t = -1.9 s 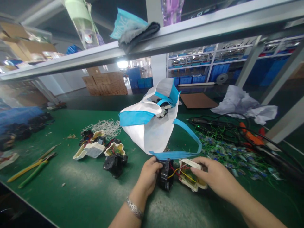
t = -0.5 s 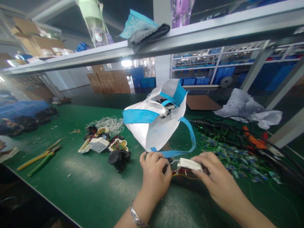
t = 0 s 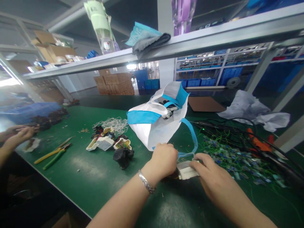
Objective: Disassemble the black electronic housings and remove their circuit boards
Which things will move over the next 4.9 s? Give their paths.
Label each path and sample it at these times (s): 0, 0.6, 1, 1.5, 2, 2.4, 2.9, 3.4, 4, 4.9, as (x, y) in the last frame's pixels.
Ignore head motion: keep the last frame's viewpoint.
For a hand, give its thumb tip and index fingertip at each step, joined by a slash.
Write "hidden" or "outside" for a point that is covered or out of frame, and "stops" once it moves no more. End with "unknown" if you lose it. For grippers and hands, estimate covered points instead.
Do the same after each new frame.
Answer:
black housing with wired white cover: (184, 171) (181, 163) (187, 163) (177, 187) (178, 179) (180, 180) (142, 159) (86, 153) (102, 147) (97, 148)
white and blue tote bag: (159, 118) (159, 118) (159, 118) (159, 118) (159, 118) (159, 118) (159, 118) (159, 118) (159, 118) (167, 116)
thin white gasket: (175, 153) (175, 145) (179, 144) (146, 126) (121, 112) hidden hidden hidden hidden hidden
left hand: (172, 158)/(172, 160) (166, 143)/(167, 145) (176, 148)/(175, 150) (169, 125)/(167, 128) (118, 110)/(112, 103) (175, 184)/(173, 153) (117, 150)/(119, 140) (79, 145)/(75, 143) (109, 145)/(101, 136) (156, 105)/(151, 108)
right hand: (202, 170)/(190, 166) (206, 164)/(198, 159) (210, 161)/(207, 156) (198, 178)/(189, 175) (197, 171)/(190, 166) (197, 170)/(191, 166) (202, 167)/(201, 157) (204, 163)/(201, 157) (232, 167)/(227, 164) (232, 178)/(220, 171)

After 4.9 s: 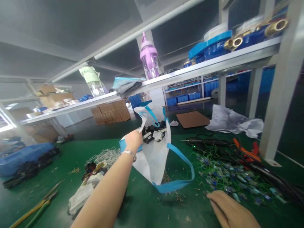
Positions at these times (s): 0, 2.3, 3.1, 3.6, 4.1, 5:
white and blue tote bag: (151, 142) (162, 136) (155, 131) (156, 126) (152, 129) (145, 137)
left hand: (142, 133)/(137, 136) (129, 103)/(132, 106) unknown
right hand: (215, 202)/(206, 196) (178, 139)/(178, 144) (165, 125)/(163, 126) (213, 158)/(217, 154) (212, 169)/(214, 164) (194, 192)/(194, 184)

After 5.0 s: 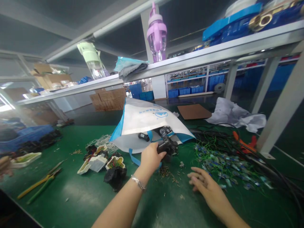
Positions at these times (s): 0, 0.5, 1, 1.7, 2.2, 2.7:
black housing with white base and green wire: (166, 148) (194, 180) (191, 180) (208, 179) (209, 181) (210, 183)
left hand: (164, 154)/(160, 149) (189, 183)/(182, 164) (180, 181)/(176, 169) (180, 187)/(185, 191) (167, 174)/(169, 177) (214, 182)/(199, 160)
right hand: (193, 176)/(192, 169) (199, 178)/(197, 165) (203, 171)/(199, 167) (217, 170)/(210, 166) unknown

